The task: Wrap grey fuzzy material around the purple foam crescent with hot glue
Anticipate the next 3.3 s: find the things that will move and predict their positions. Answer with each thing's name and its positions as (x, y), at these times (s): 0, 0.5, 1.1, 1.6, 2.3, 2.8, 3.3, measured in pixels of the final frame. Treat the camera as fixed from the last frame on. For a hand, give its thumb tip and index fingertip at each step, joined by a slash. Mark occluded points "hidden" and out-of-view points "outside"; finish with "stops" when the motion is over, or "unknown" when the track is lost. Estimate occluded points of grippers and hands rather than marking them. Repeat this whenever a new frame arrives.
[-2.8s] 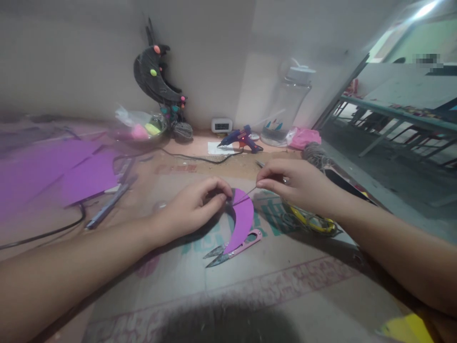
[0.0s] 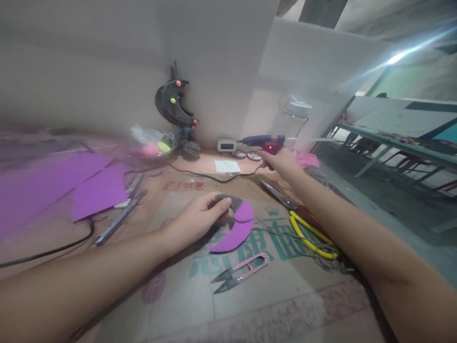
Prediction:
blue hot glue gun: (264, 143) (290, 216) (284, 224) (282, 227) (281, 226) (282, 225) (283, 222)
grey yarn strand: (250, 222) (249, 219) (246, 227) (245, 228) (245, 230) (245, 229) (246, 226)
right hand: (258, 153)/(260, 158) (276, 223)/(276, 219) (269, 234)/(278, 232) (267, 234)/(276, 233) (270, 232)/(277, 234) (270, 231)/(279, 233) (271, 227)/(280, 229)

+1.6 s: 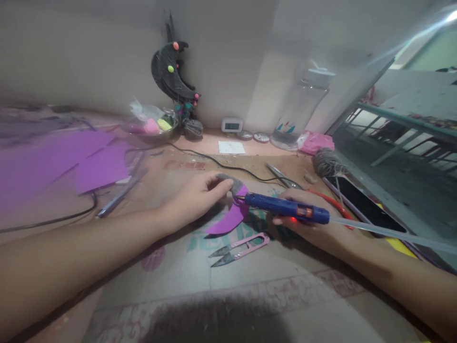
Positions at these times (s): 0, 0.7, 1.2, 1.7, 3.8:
blue hot glue gun: (286, 209) (285, 208) (286, 206) (288, 203) (264, 135)
right hand: (269, 216)/(278, 216) (272, 213)/(280, 216) (272, 213)/(282, 216) (274, 209)/(284, 212) (262, 143)/(262, 142)

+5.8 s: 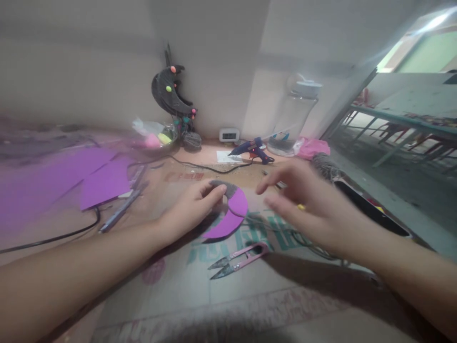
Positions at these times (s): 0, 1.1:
grey yarn strand: (244, 216) (244, 197)
right hand: (257, 207)/(258, 195) (253, 189)/(253, 193)

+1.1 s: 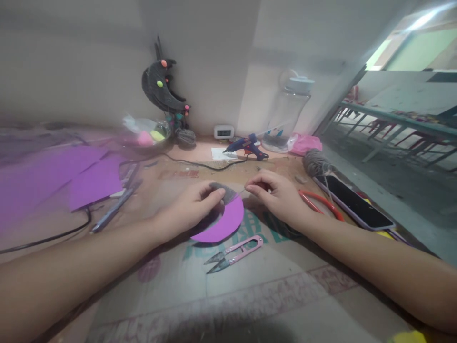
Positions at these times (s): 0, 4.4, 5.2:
grey yarn strand: (239, 193) (258, 209) (239, 208)
right hand: (247, 185)/(248, 190) (373, 335)/(367, 341) (240, 208)/(245, 217)

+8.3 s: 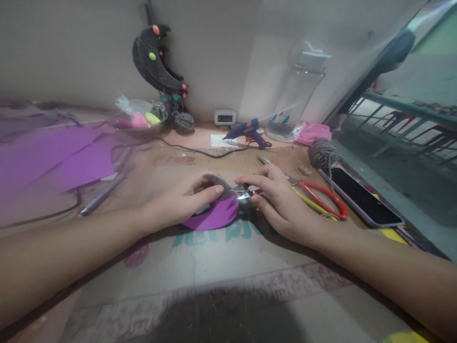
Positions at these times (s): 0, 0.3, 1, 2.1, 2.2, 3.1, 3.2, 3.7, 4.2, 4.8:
pink thread snips: (246, 192) (246, 187) (244, 191) (252, 185) (251, 187) (244, 191) (244, 192) (252, 185) (247, 188) (245, 188)

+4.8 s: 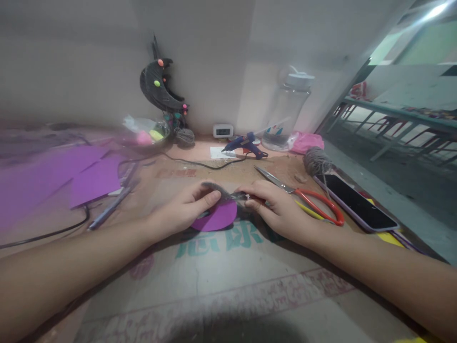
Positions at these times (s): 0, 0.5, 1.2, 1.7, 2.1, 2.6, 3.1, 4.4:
purple foam crescent: (220, 213) (220, 214) (219, 216) (220, 223) stops
pink thread snips: (243, 197) (244, 198) (244, 183) (242, 187) (237, 185) stops
grey yarn strand: (238, 203) (238, 204) (246, 214) (246, 214) (246, 214) (246, 214) hidden hidden
left hand: (224, 193)/(224, 198) (223, 194)/(223, 198) (227, 194)/(220, 204) (227, 200)/(222, 210) (227, 200)/(224, 211) (227, 201)/(223, 212) (227, 200)/(226, 210) (228, 202)/(221, 213)
right hand: (245, 200)/(235, 194) (246, 200)/(236, 194) (253, 182)/(248, 161) (246, 194)/(238, 182) (249, 198)/(238, 188) (251, 199)/(238, 189) (253, 206)/(229, 203) (247, 208)/(235, 197)

